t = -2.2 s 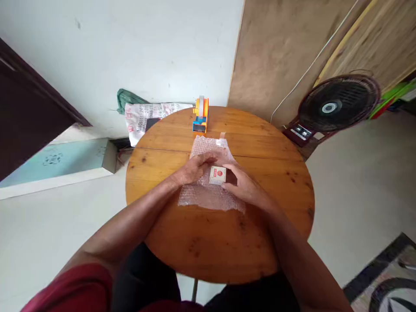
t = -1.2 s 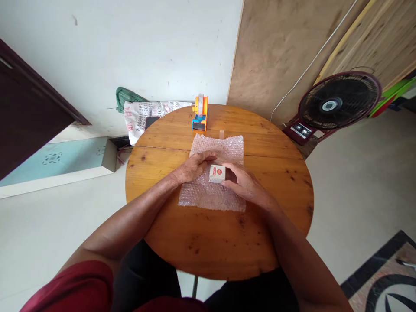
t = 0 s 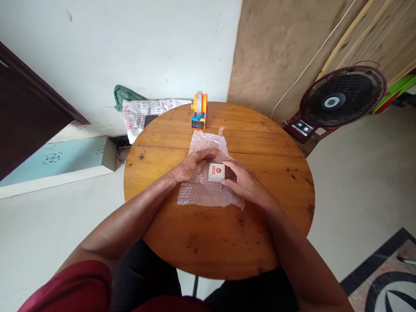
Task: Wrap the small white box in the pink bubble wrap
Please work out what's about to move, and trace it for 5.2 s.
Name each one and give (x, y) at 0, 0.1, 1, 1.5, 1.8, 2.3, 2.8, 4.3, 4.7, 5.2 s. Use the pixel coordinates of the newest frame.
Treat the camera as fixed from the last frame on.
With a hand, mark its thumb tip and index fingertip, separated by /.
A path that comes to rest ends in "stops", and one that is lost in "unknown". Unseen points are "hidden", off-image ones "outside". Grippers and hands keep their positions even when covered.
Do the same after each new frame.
pink bubble wrap sheet: (211, 172) (211, 172) (211, 172) (211, 172) (211, 172) (211, 172) (212, 173) (214, 163) stops
left hand: (212, 162)/(218, 158) (213, 162)/(218, 158) (212, 163)/(217, 157) (208, 162)/(215, 156) (210, 164)/(216, 163) (212, 168)/(215, 170) (210, 213)/(213, 203) (213, 178)/(215, 178) (215, 176)/(213, 178) (215, 174)/(213, 176)
right hand: (224, 180)/(219, 164) (224, 180)/(218, 164) (225, 180)/(218, 165) (224, 180)/(218, 164) (223, 182)/(217, 162) (222, 181)/(217, 164) (221, 180)/(217, 165) (224, 176)/(217, 171) (231, 167)/(227, 177) (226, 178)/(228, 180)

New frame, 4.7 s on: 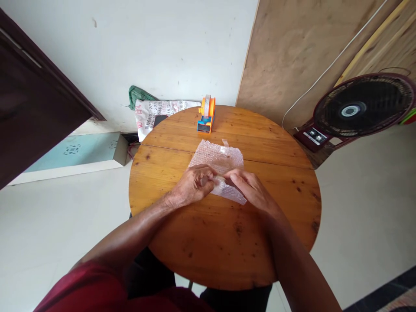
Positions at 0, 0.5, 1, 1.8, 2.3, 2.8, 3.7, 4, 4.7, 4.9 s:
left hand: (215, 182)/(214, 184) (215, 180)/(213, 182) (213, 186)/(215, 188) (203, 200)/(208, 204) (200, 198)/(209, 204) (212, 182)/(213, 183) (214, 180)/(211, 182) (215, 182)/(211, 183) (214, 182)/(213, 179) (213, 182)/(213, 178)
right hand: (232, 175)/(228, 184) (226, 186)/(228, 187) (232, 174)/(226, 183) (219, 201)/(215, 173) (220, 193)/(212, 173) (231, 185)/(223, 170) (227, 180)/(228, 183) (227, 181)/(229, 183) (224, 182)/(223, 180) (223, 183)/(222, 181)

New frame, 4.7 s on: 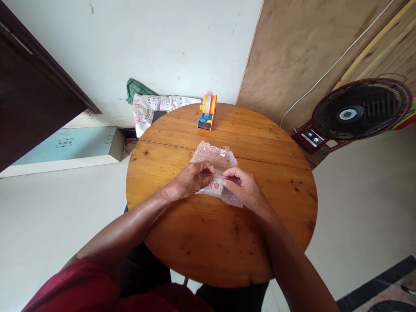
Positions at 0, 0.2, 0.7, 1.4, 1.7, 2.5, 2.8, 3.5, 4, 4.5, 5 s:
small white box with red logo: (215, 185) (215, 185) (215, 185) (215, 185) (214, 186) (221, 195) hidden hidden hidden hidden (223, 189)
pink bubble wrap sheet: (216, 172) (217, 174) (215, 173) (216, 173) (215, 172) (210, 174) (208, 176) (211, 173) (218, 174) (221, 174) (227, 177)
left hand: (214, 181)/(213, 177) (213, 181)/(214, 177) (213, 180)/(215, 177) (214, 179)/(215, 175) (213, 179)/(215, 176) (195, 177)/(197, 172) (195, 186)/(181, 175) (204, 184)/(200, 183) (210, 179)/(207, 178) (212, 186)/(217, 187) (216, 189)/(218, 187)
right hand: (224, 181)/(223, 179) (223, 181)/(222, 179) (223, 180)/(222, 179) (226, 177)/(223, 179) (221, 182)/(215, 183) (217, 185)/(212, 188) (217, 186)/(213, 189) (216, 187)/(213, 189) (216, 187)/(213, 188) (220, 189)/(216, 189) (233, 184)/(231, 181)

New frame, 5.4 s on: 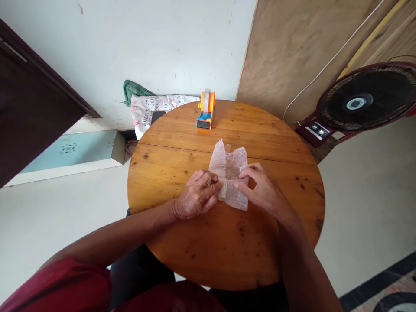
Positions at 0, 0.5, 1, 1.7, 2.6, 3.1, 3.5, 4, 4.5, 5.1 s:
pink bubble wrap sheet: (229, 176) (226, 175) (226, 175) (221, 173) (219, 173) (215, 172) (216, 169) (218, 172) stops
left hand: (216, 191)/(224, 186) (219, 191)/(225, 186) (220, 191)/(224, 187) (220, 191)/(225, 188) (220, 191)/(222, 185) (211, 191)/(216, 185) (219, 186)/(217, 184) (214, 173)/(217, 172) (222, 154)/(221, 162) (221, 157)/(213, 161)
right hand: (237, 183)/(240, 181) (231, 189)/(239, 193) (235, 186)/(242, 188) (231, 178)/(245, 164) (227, 183)/(232, 171) (225, 196)/(224, 176) (223, 193)/(224, 174) (222, 192)/(218, 173) stops

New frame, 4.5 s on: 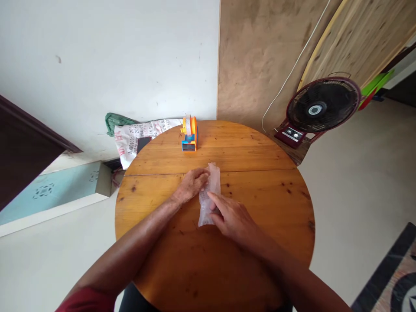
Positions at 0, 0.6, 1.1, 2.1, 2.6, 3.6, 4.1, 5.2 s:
left hand: (209, 174)/(209, 181) (209, 176)/(202, 182) (209, 183)/(203, 184) (202, 180)/(197, 184) (207, 178)/(201, 179) (208, 179)/(203, 182) (205, 204)/(206, 209) (212, 210)/(212, 203)
right hand: (215, 213)/(205, 195) (213, 210)/(206, 198) (212, 210)/(206, 199) (211, 210)/(204, 206) (210, 212)/(203, 207) (209, 211)/(204, 208) (211, 211)/(206, 192) (219, 204)/(210, 185)

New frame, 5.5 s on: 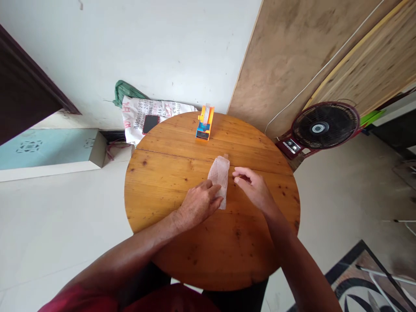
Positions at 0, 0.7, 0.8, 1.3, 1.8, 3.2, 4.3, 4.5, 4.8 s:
pink bubble wrap sheet: (218, 182) (218, 181) (218, 181) (219, 183) (219, 181) (218, 186) (220, 190) stops
left hand: (218, 197)/(218, 193) (218, 197)/(219, 193) (218, 197)/(219, 191) (219, 197)/(218, 194) (219, 198)/(220, 195) (216, 195)/(206, 170) unknown
right hand: (236, 179)/(232, 170) (220, 165)/(223, 168) (221, 165)/(225, 169) (224, 166)/(227, 170) (223, 165)/(227, 170) (223, 178)/(226, 181) (221, 181)/(226, 180) (222, 188)/(228, 190) (219, 193)/(224, 194)

